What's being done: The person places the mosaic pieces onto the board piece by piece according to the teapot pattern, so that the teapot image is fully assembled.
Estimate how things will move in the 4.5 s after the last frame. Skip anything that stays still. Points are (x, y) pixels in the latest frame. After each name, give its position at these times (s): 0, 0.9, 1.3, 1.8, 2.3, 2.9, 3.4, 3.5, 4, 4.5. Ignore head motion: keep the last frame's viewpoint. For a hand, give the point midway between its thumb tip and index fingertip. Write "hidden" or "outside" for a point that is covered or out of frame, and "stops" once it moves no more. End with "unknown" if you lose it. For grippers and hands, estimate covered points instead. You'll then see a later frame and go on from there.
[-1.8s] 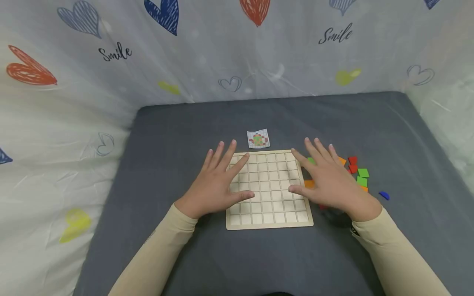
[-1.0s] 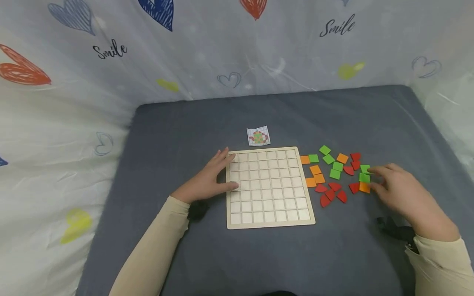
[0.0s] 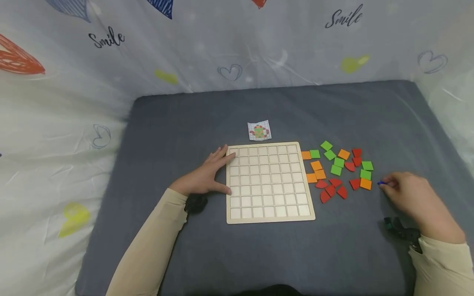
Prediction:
blue semicircle tile: (382, 183) (321, 152) (281, 148) (262, 149) stops
orange square tile: (306, 155) (306, 155) (306, 155) (306, 155) (306, 155) (306, 155) (306, 156) (306, 155) (307, 153) (280, 153)
right hand: (382, 185) (321, 158) (281, 151) (260, 153) (261, 154) (295, 146) (303, 158) (304, 158) (306, 154) (279, 154)

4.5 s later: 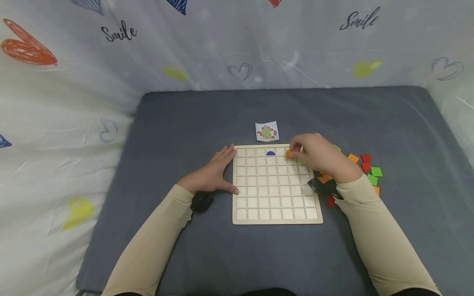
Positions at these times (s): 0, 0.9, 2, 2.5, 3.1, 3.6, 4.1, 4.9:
orange square tile: (290, 154) (270, 160) stops
red quarter-circle tile: (327, 189) (327, 189) (327, 189) (327, 189) (327, 187) (327, 186) (311, 164) (283, 157)
right hand: (288, 155) (268, 160) (285, 153) (310, 161) (324, 191) (324, 191) (306, 168) (279, 157)

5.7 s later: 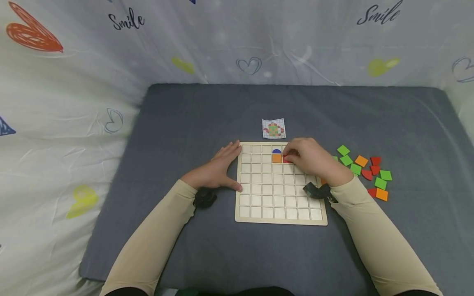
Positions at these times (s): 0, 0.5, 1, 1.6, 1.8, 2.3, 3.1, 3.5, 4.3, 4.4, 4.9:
red quarter-circle tile: (337, 205) (337, 205) (338, 203) (339, 200) (341, 195) (318, 181) (285, 161) (268, 158) stops
right hand: (283, 157) (289, 160) (312, 184) (331, 204) (331, 203) (327, 193) (283, 161) (265, 157) stops

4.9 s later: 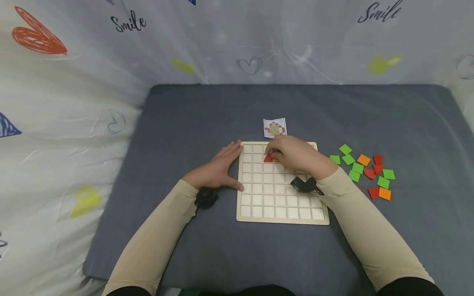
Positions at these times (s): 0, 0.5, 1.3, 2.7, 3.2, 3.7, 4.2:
green square tile: (335, 160) (335, 159) (335, 158) (292, 160) (289, 167) stops
right hand: (267, 156) (298, 156) (331, 159) (291, 161) (287, 167) (287, 168) (303, 159)

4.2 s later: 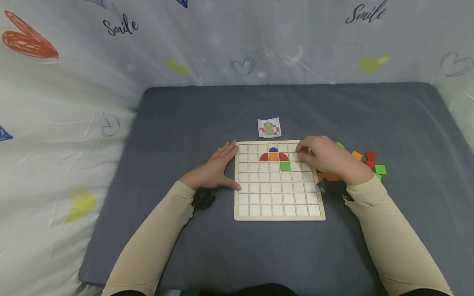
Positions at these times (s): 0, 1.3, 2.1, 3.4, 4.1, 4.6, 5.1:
green square tile: (340, 145) (326, 147) (323, 150) (274, 166) stops
right hand: (296, 157) (326, 148) (323, 147) (272, 166) (273, 166) (300, 163) (329, 155)

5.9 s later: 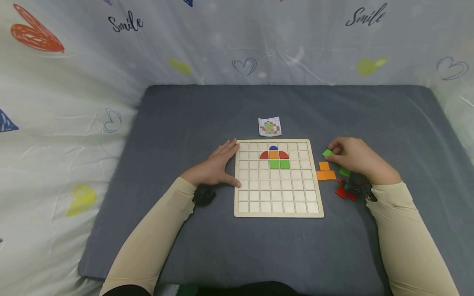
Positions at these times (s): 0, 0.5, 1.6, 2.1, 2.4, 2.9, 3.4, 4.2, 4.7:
green square tile: (328, 154) (318, 148) (264, 162) stops
right hand: (326, 155) (316, 148) (262, 162) (260, 163) (263, 163) (288, 155) (314, 156) (340, 171) (335, 170)

